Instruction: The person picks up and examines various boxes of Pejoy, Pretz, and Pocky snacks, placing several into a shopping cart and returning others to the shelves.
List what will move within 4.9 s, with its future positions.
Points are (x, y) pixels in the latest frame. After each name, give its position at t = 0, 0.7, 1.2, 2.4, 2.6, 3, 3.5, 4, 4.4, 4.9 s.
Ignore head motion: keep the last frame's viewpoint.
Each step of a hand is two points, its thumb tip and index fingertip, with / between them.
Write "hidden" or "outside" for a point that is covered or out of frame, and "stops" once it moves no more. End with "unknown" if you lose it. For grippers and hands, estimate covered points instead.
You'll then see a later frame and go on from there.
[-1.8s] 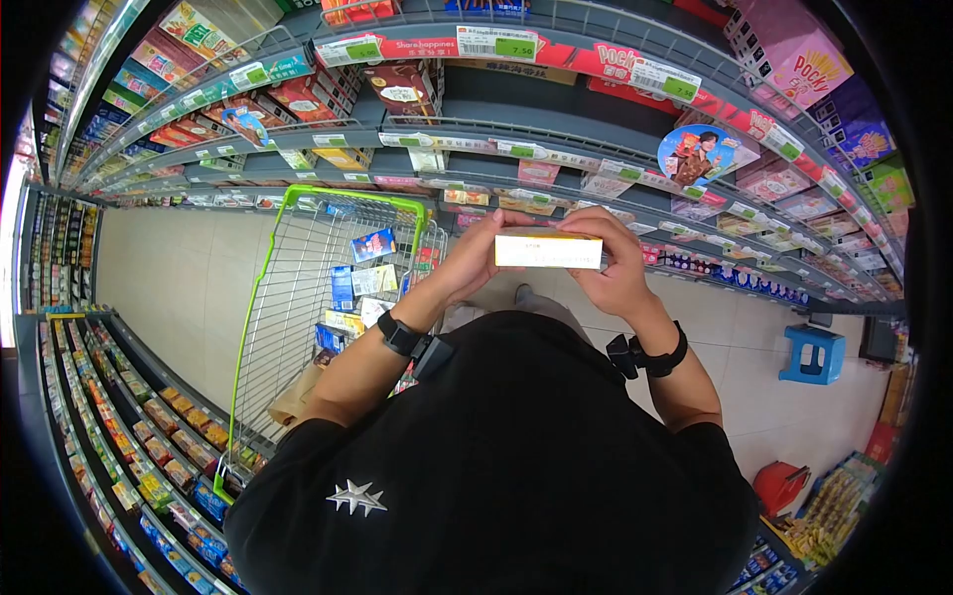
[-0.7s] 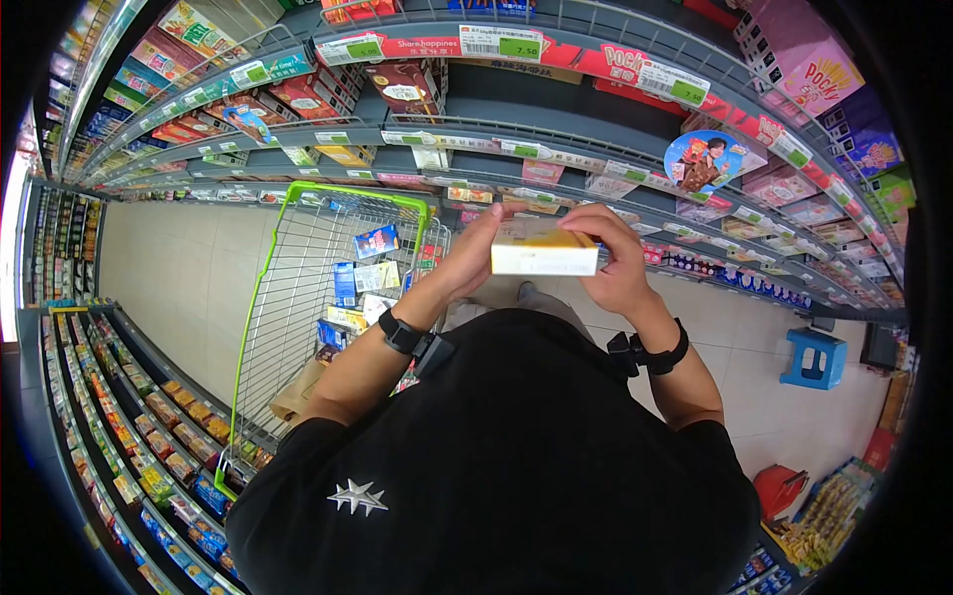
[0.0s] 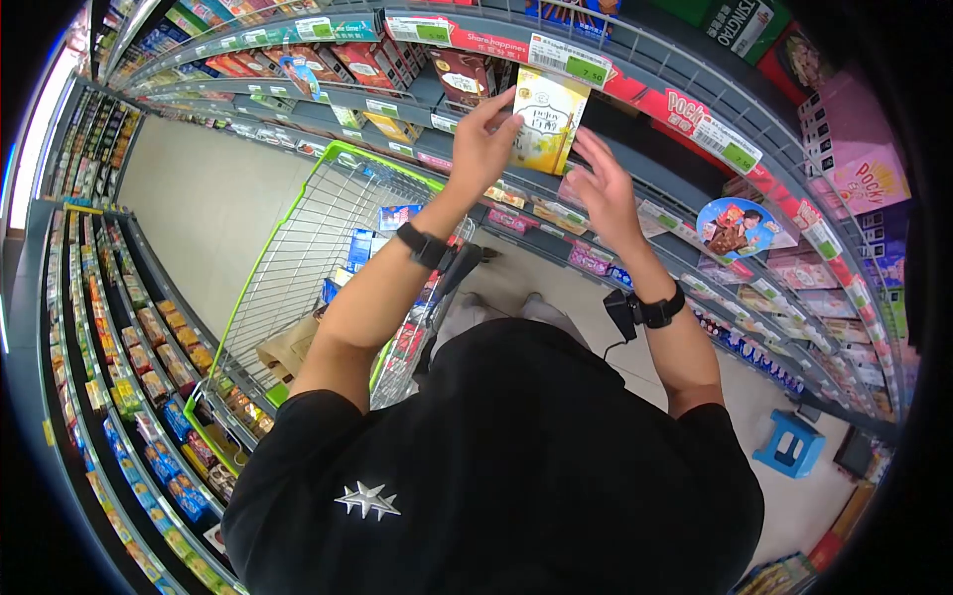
yellow and white Pejoy box: (546, 122) (567, 107) (575, 118) (580, 112) stops
red Pretz box: hidden hidden hidden (389, 333) (395, 335) (395, 334) (365, 289) (537, 316) (550, 238) (554, 142)
left hand: (521, 120)/(515, 93) (540, 107)/(539, 75) (543, 139)/(543, 101) (383, 325)/(383, 320) (388, 345)/(386, 343) (389, 345)/(385, 344) (329, 280)/(351, 271) (490, 296)/(515, 283) (522, 264)/(515, 213) (388, 67)/(405, 58)
right hand: (571, 174)/(578, 131) (593, 139)/(607, 98) (588, 135)/(594, 117) (356, 265)/(354, 257) (335, 285)/(338, 279) (354, 297)/(356, 291) (374, 304)/(357, 271) (567, 326)/(554, 298) (524, 334)/(599, 212) (558, 189)/(571, 142)

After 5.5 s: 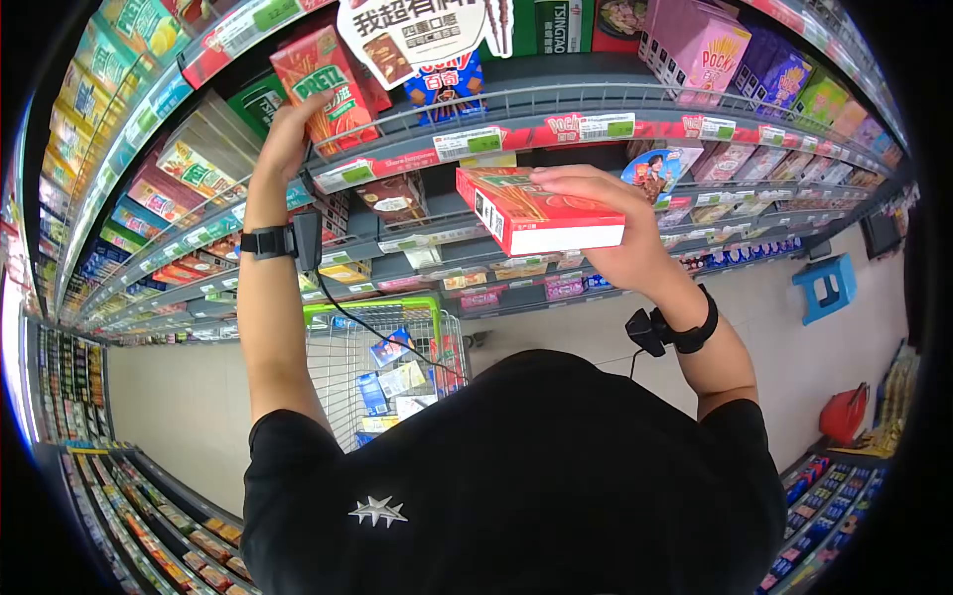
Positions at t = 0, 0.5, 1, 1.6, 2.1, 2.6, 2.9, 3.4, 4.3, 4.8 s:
red Pretz box: (539, 210) (548, 202) (545, 239) (500, 271) (500, 279) (443, 290) (336, 271) (272, 251) (292, 282) (295, 291)
bunch of red Pretz boxes: (328, 89) (277, 109) (277, 180) (509, 322) (514, 327) (486, 327) (390, 279) (325, 255) (336, 244) (263, 210)
blue Pocky box: (445, 86) (445, 86) (445, 86) (445, 86) (445, 86) (445, 86) (440, 76) (457, 60) stops
left hand: (329, 92)/(333, 88) (294, 114)/(266, 95) (287, 196)/(258, 162) (472, 279)/(501, 269) (467, 267)/(519, 266) (415, 275)/(459, 266) (303, 278)/(353, 250) (246, 267)/(284, 237) (256, 292)/(294, 255) (323, 317)/(224, 245)
right hand: (568, 224)/(547, 185) (571, 220)/(555, 178) (568, 261)/(555, 221) (545, 259)/(517, 257) (544, 275)/(519, 271) (510, 270)/(462, 265) (461, 62)/(465, 19) (468, 57)/(470, 40) (516, 118)/(508, 118) (334, 313)/(290, 183)

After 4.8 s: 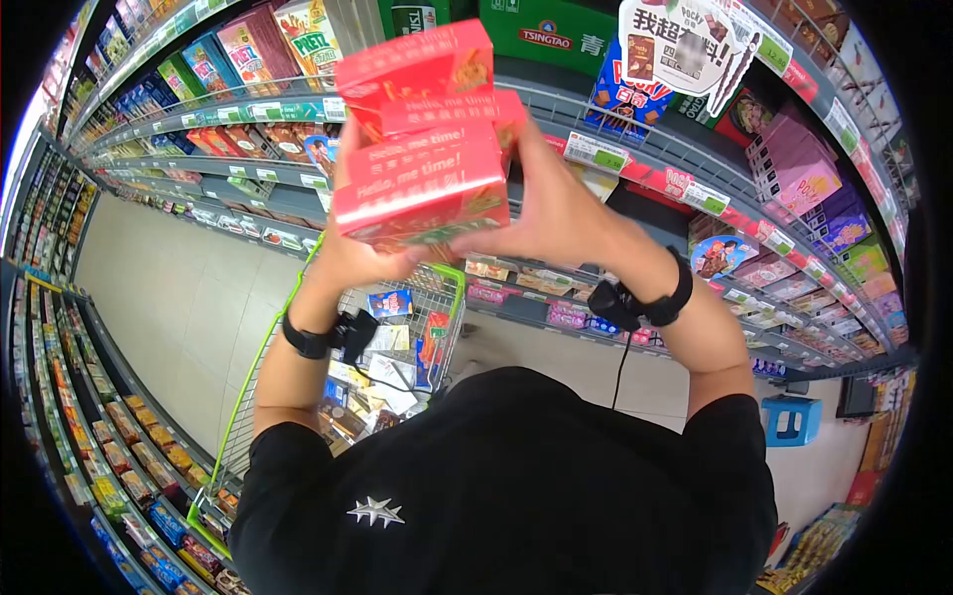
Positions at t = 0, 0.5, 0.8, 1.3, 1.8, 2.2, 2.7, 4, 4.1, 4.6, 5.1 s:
red Pretz box: (421, 205) (441, 86) (478, 35) (494, 51) (491, 44) (492, 42) (498, 43) (496, 45) stops
bunch of red Pretz boxes: (424, 107) (434, 20) outside outside outside stops
left hand: (431, 247)/(355, 119) (436, 81)/outside (459, 60)/outside outside outside outside outside/(491, 5) outside/(488, 18) (455, 0)/(489, 21) (455, 3)/(486, 13) outside/(492, 18)
right hand: (460, 249)/(477, 98) (460, 69)/outside (479, 65)/(509, 1) outside/(490, 5) outside outside outside outside/(507, 12) outside/(508, 14) outside/(492, 14) outside/(501, 23)

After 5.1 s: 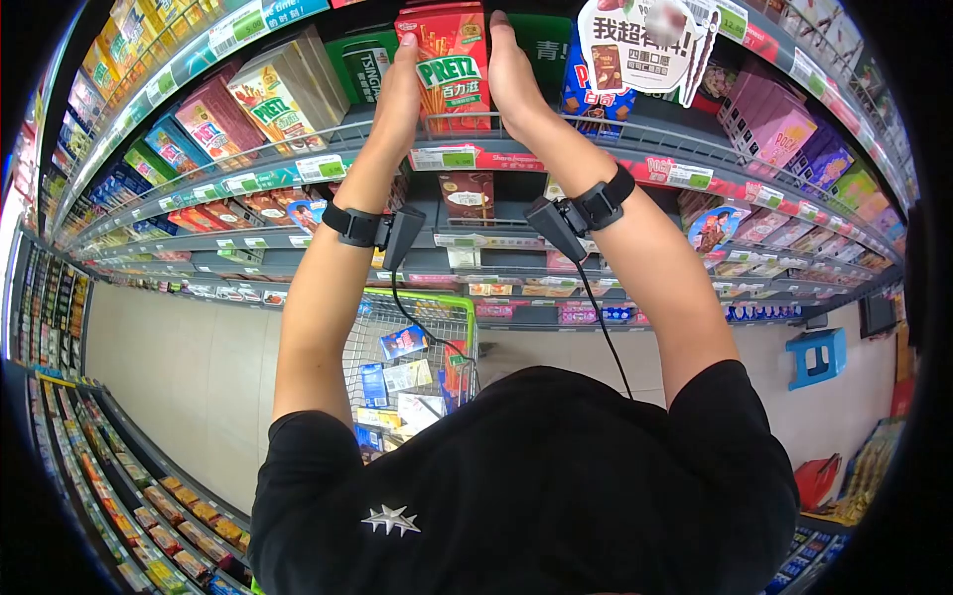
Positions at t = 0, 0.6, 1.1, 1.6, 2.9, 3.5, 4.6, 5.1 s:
red Pretz box: (448, 73) (452, 97) stops
white Pocky box: hidden hidden (469, 445) (469, 445) (426, 413) (453, 380) (644, 319) (569, 305)
left hand: (403, 38)/(444, 47) (286, 535)/(238, 510) outside outside (403, 432)/(401, 426) (440, 414)/(430, 399) (632, 323)/(632, 309) (581, 323)/(559, 293)
right hand: (505, 15)/(455, 52) (797, 363)/(793, 376) (843, 391)/(848, 407) (832, 437)/(838, 455) (408, 413)/(408, 407) (466, 382)/(450, 367) (714, 310)/(681, 288) (621, 347)/(622, 310)

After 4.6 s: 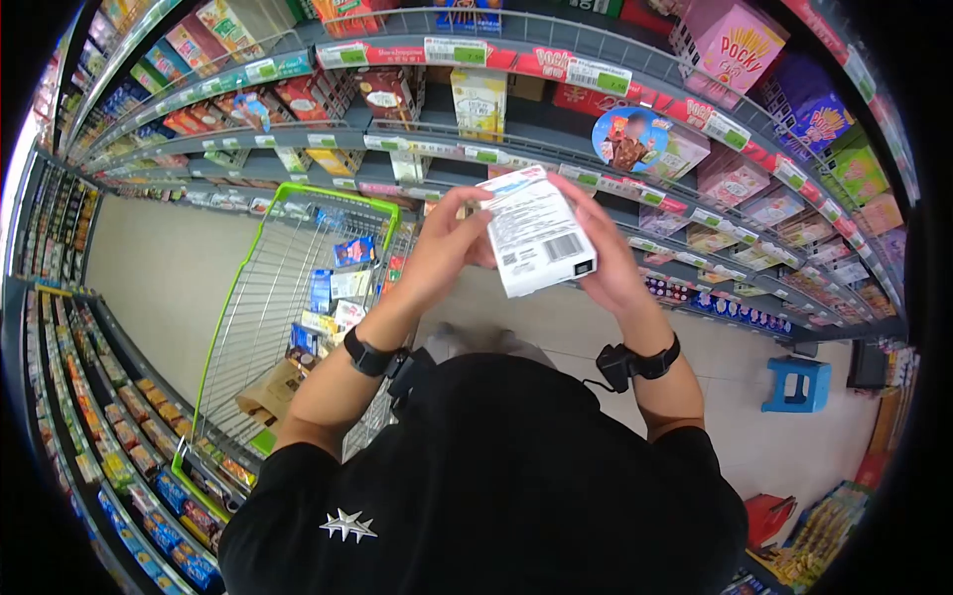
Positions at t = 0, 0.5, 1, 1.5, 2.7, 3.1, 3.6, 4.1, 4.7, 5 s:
white Pocky box: (535, 232) (452, 203) (453, 227) (456, 218) (565, 210) (557, 207) (558, 204) (566, 202) (569, 211) (577, 211)
left hand: (483, 212)/(492, 201) (426, 203)/(420, 176) (356, 189)/(400, 180) (372, 177)/(410, 168) (484, 354)/(492, 346) (477, 352)/(482, 349) (488, 337)/(494, 335) (489, 334)/(499, 333) (518, 184)/(529, 147) (518, 188)/(536, 152)
right hand: (581, 207)/(548, 181) (458, 233)/(456, 187) (414, 230)/(401, 193) (431, 220)/(416, 190) (605, 219)/(613, 194) (587, 205)/(592, 180) (588, 199)/(593, 172) (611, 208)/(625, 185) (626, 207)/(628, 166) (631, 211)/(633, 163)

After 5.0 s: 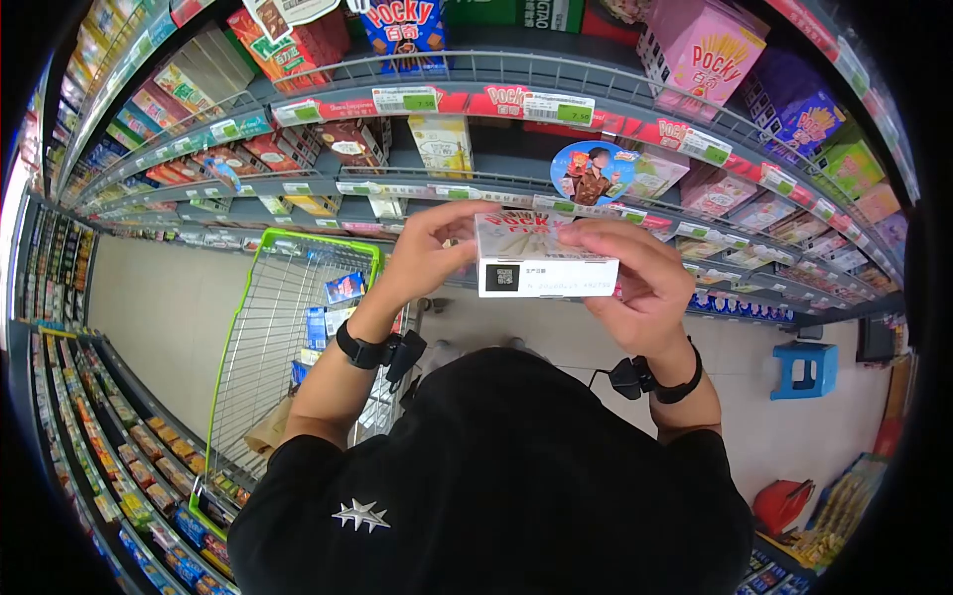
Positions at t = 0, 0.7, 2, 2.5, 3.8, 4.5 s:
white Pocky box: (545, 256) (542, 230) (496, 216) (486, 203) (568, 176) outside
left hand: (478, 247)/(493, 205) (475, 202)/(474, 153) (490, 245)/(503, 184) (463, 222)/(495, 194) (492, 122)/(501, 105) outside
right hand: (584, 281)/(580, 235) (590, 290)/(580, 270) (525, 288)/(495, 266) (523, 284)/(497, 254) (618, 159)/(598, 133) (623, 33)/outside

